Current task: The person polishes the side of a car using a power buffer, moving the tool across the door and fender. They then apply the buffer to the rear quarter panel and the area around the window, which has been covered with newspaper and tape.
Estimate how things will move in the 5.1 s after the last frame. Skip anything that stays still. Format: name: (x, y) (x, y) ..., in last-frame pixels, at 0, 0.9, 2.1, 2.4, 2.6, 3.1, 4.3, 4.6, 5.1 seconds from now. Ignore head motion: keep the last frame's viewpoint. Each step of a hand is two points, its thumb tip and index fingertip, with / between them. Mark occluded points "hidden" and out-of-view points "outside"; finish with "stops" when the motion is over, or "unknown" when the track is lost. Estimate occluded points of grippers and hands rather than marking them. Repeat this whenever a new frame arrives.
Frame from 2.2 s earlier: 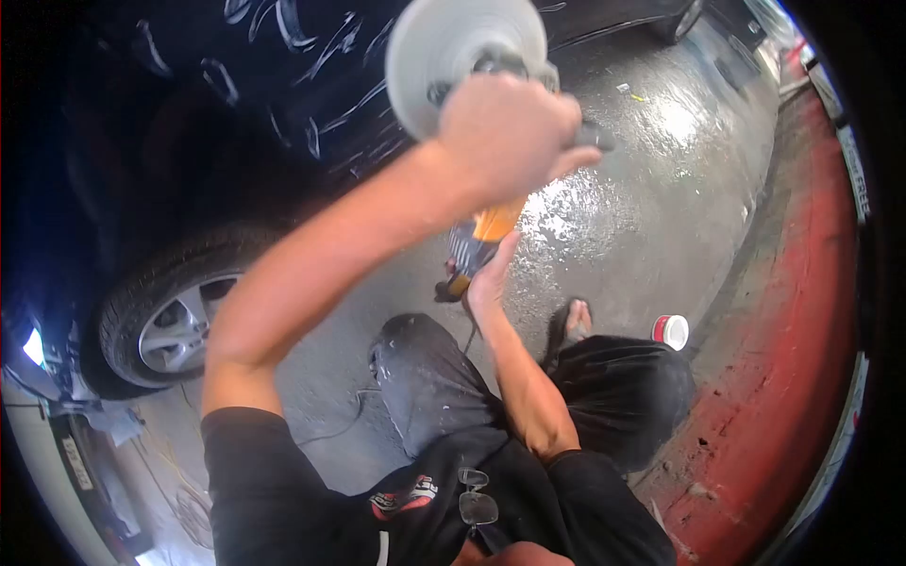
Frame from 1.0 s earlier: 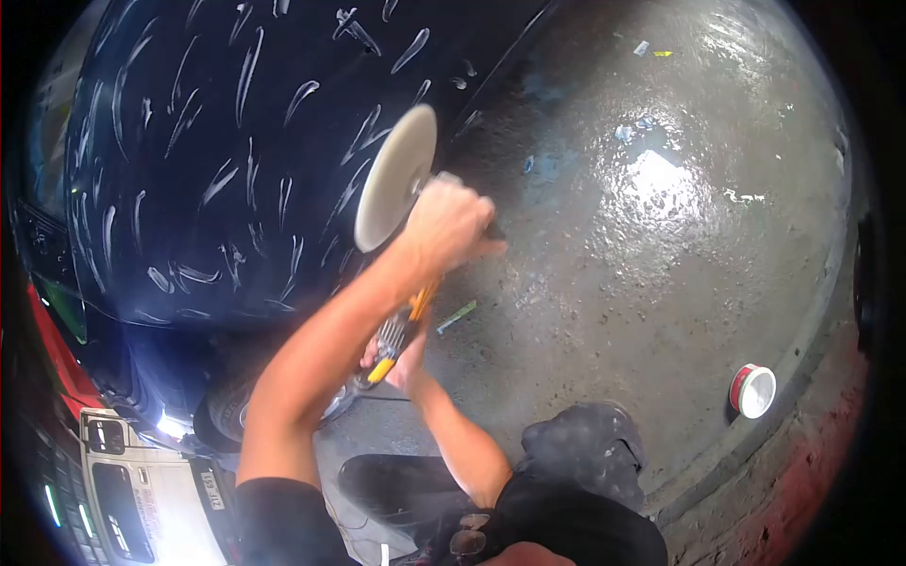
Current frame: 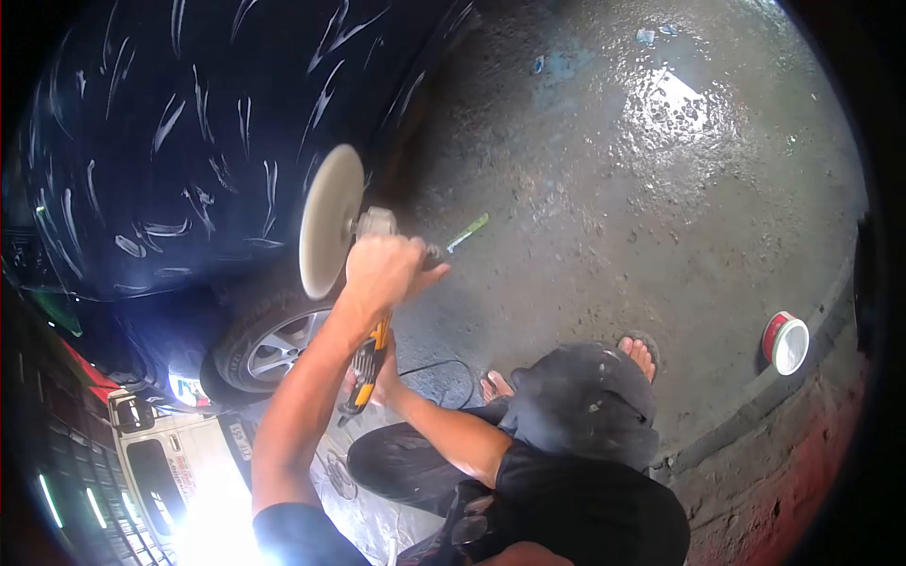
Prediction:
yellow power buffer with white pad: (368, 255) (489, 69) (489, 83) (423, 163) (402, 217) (370, 272) (391, 195) (455, 56) (390, 185)
left hand: (442, 273)/(407, 266) (587, 50)/(523, 29) (584, 73)/(539, 53) (519, 170)/(487, 156) (481, 223)/(453, 210) (439, 281)/(410, 276) (488, 206)/(450, 195) (575, 67)/(534, 46) (491, 198)/(452, 185)
right hand: (393, 328)/(353, 350) (501, 152)/(438, 164) (509, 157)/(456, 167) (433, 240)/(403, 239) (408, 297)/(380, 295) (396, 340)/(359, 352) (414, 277)/(370, 281) (482, 151)/(419, 145) (416, 273)/(370, 297)

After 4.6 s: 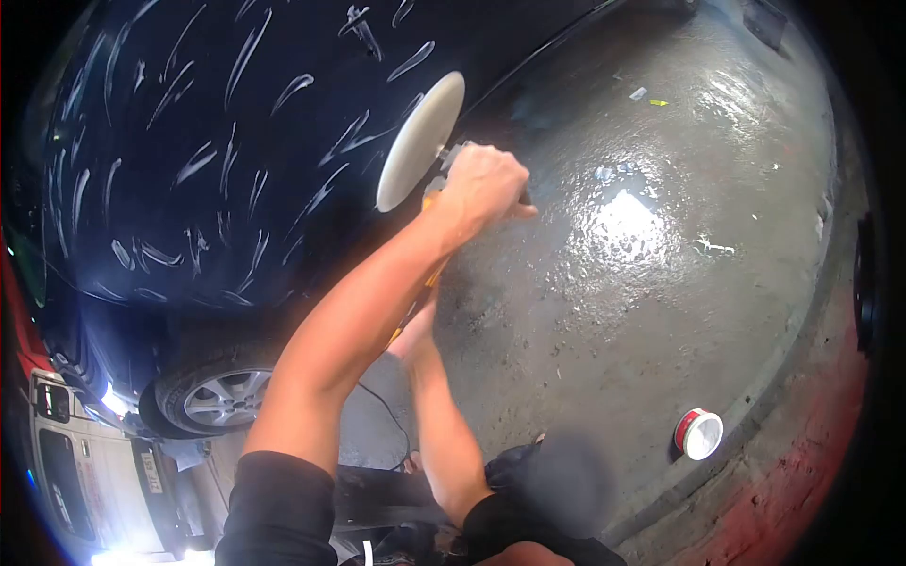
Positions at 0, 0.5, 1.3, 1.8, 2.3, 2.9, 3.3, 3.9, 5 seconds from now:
yellow power buffer with white pad: (439, 191) (360, 283) (462, 156) (355, 285) (299, 364) (317, 349) (289, 375) (292, 371) (265, 401)
left hand: (528, 219)/(501, 196) (439, 312)/(411, 296) (550, 193)/(529, 165) (436, 311)/(421, 290) (357, 389)/(339, 375) (367, 365)/(359, 359) (352, 390)/(334, 380) (352, 386)/(334, 377) (315, 418)/(292, 411)
right hand: (440, 272)/(391, 255) (364, 359)/(322, 372) (458, 243)/(396, 228) (342, 359)/(305, 358) (295, 449)/(274, 454) (299, 434)/(284, 435) (288, 445)/(268, 447) (298, 437)/(267, 441) (285, 462)/(258, 466)

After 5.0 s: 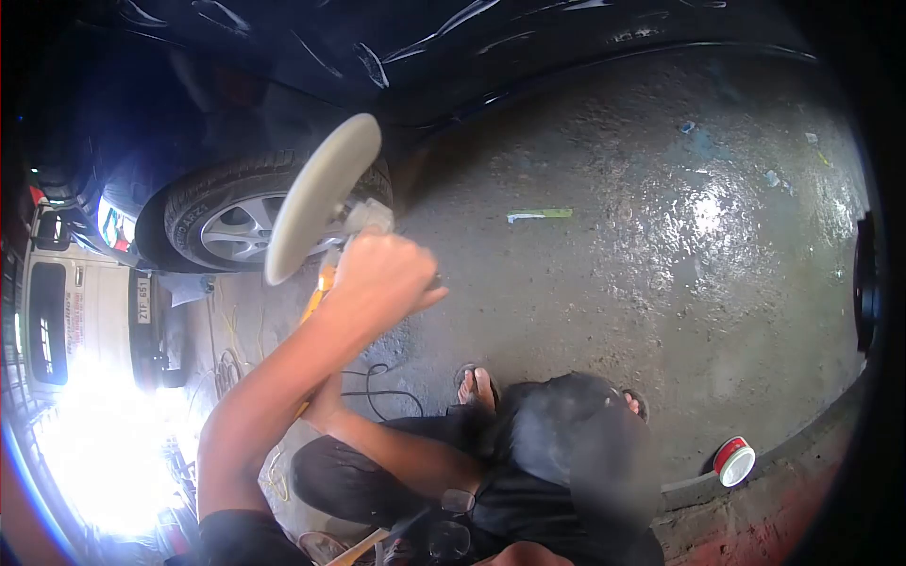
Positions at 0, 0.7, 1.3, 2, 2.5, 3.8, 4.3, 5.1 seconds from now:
yellow power buffer with white pad: (344, 248) (398, 232) (497, 181) (549, 148) (737, 80) (662, 91) (425, 196) (630, 108)
left hand: (436, 297)/(401, 278) (494, 279)/(470, 264) (593, 226)/(586, 227) (650, 234)/(635, 207) (803, 183)/(784, 136) (748, 200)/(726, 150) (477, 271)/(410, 255) (737, 177)/(688, 111)
right hand: (336, 342)/(291, 339) (359, 317)/(311, 312) (386, 292)/(371, 287) (487, 257)/(422, 235) (702, 166)/(666, 120) (613, 193)/(571, 160) (428, 297)/(381, 301) (604, 197)/(544, 175)

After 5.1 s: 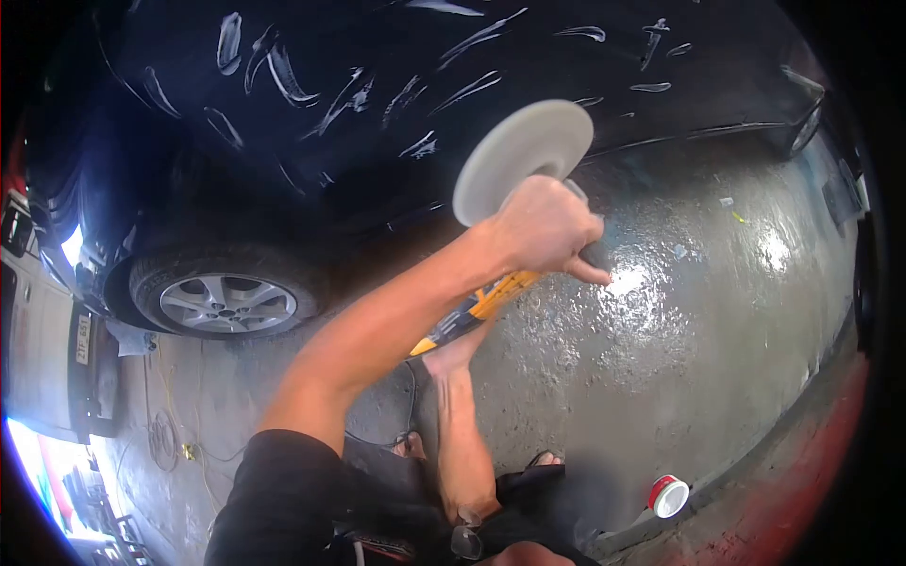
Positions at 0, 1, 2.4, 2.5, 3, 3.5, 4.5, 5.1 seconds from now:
yellow power buffer with white pad: (521, 233) (535, 224) (412, 267) (387, 273) (457, 252) (638, 198) (299, 297) (506, 228)
left hand: (600, 281)/(561, 238) (597, 284)/(560, 252) (451, 335)/(399, 317) (414, 342)/(362, 331) (525, 327)/(490, 311) (689, 254)/(675, 216) (309, 388)/(255, 374) (561, 297)/(503, 254)
right hand: (502, 299)/(454, 285) (498, 315)/(439, 307) (401, 343)/(353, 343) (383, 354)/(338, 352) (423, 336)/(370, 334) (595, 259)/(551, 251) (357, 364)/(325, 365) (504, 314)/(452, 309)

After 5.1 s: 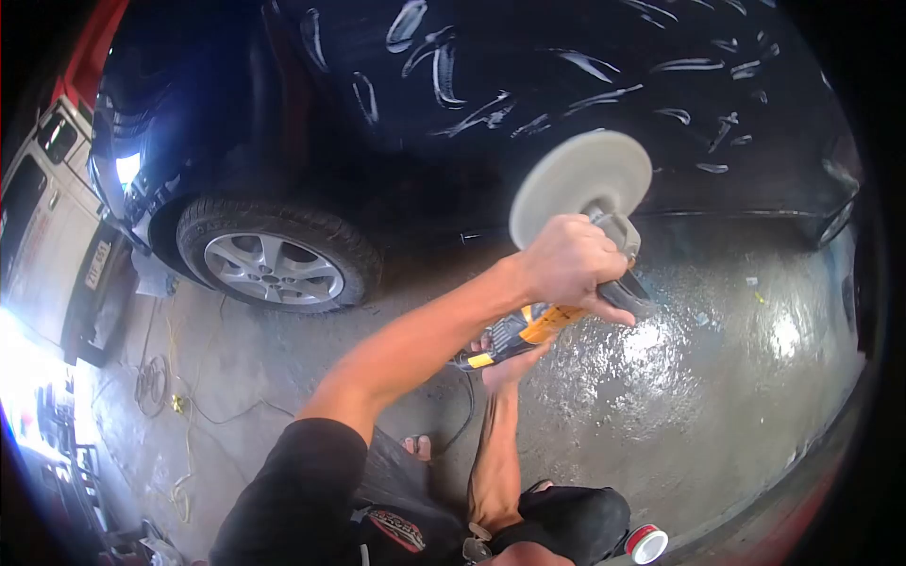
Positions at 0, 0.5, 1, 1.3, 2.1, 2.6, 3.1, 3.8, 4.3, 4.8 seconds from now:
yellow power buffer with white pad: (583, 262) (383, 275) (545, 241) (584, 226) (523, 245) (434, 263) (515, 246) (718, 219) (577, 231) (440, 264)
left hand: (627, 324)/(591, 279) (369, 363)/(327, 324) (523, 316)/(486, 274) (595, 304)/(550, 244) (509, 316)/(470, 279) (338, 320)/(325, 303) (496, 296)/(480, 276) (752, 271)/(743, 234) (615, 290)/(581, 262) (491, 339)/(451, 319)
right hand: (555, 338)/(510, 324) (430, 349)/(400, 343) (528, 342)/(502, 323) (569, 323)/(524, 302) (505, 331)/(483, 307) (447, 358)/(434, 341) (491, 337)/(466, 319) (672, 301)/(635, 277) (556, 318)/(525, 298) (454, 339)/(427, 342)

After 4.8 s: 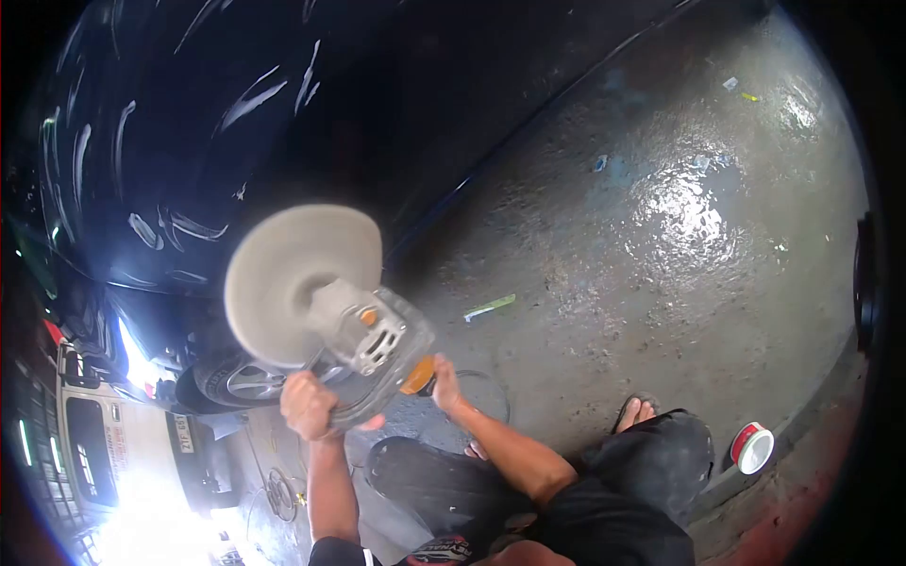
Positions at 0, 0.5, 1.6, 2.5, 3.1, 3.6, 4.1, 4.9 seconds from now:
yellow power buffer with white pad: (354, 323) (576, 121) (399, 294) (456, 228) (331, 342) (528, 124) (524, 127) (304, 347)
left hand: (370, 407)/(331, 405) (638, 185)/(579, 158) (398, 374)/(379, 366) (479, 320)/(410, 313) (356, 435)/(310, 418) (581, 210)/(494, 185) (575, 218)/(468, 202) (301, 449)/(275, 425)
right hand: (437, 355)/(420, 367) (598, 231)/(539, 233) (455, 343)/(425, 347) (500, 301)/(459, 306) (422, 358)/(410, 376) (576, 234)/(520, 239) (573, 238)/(518, 240) (415, 356)/(419, 371)

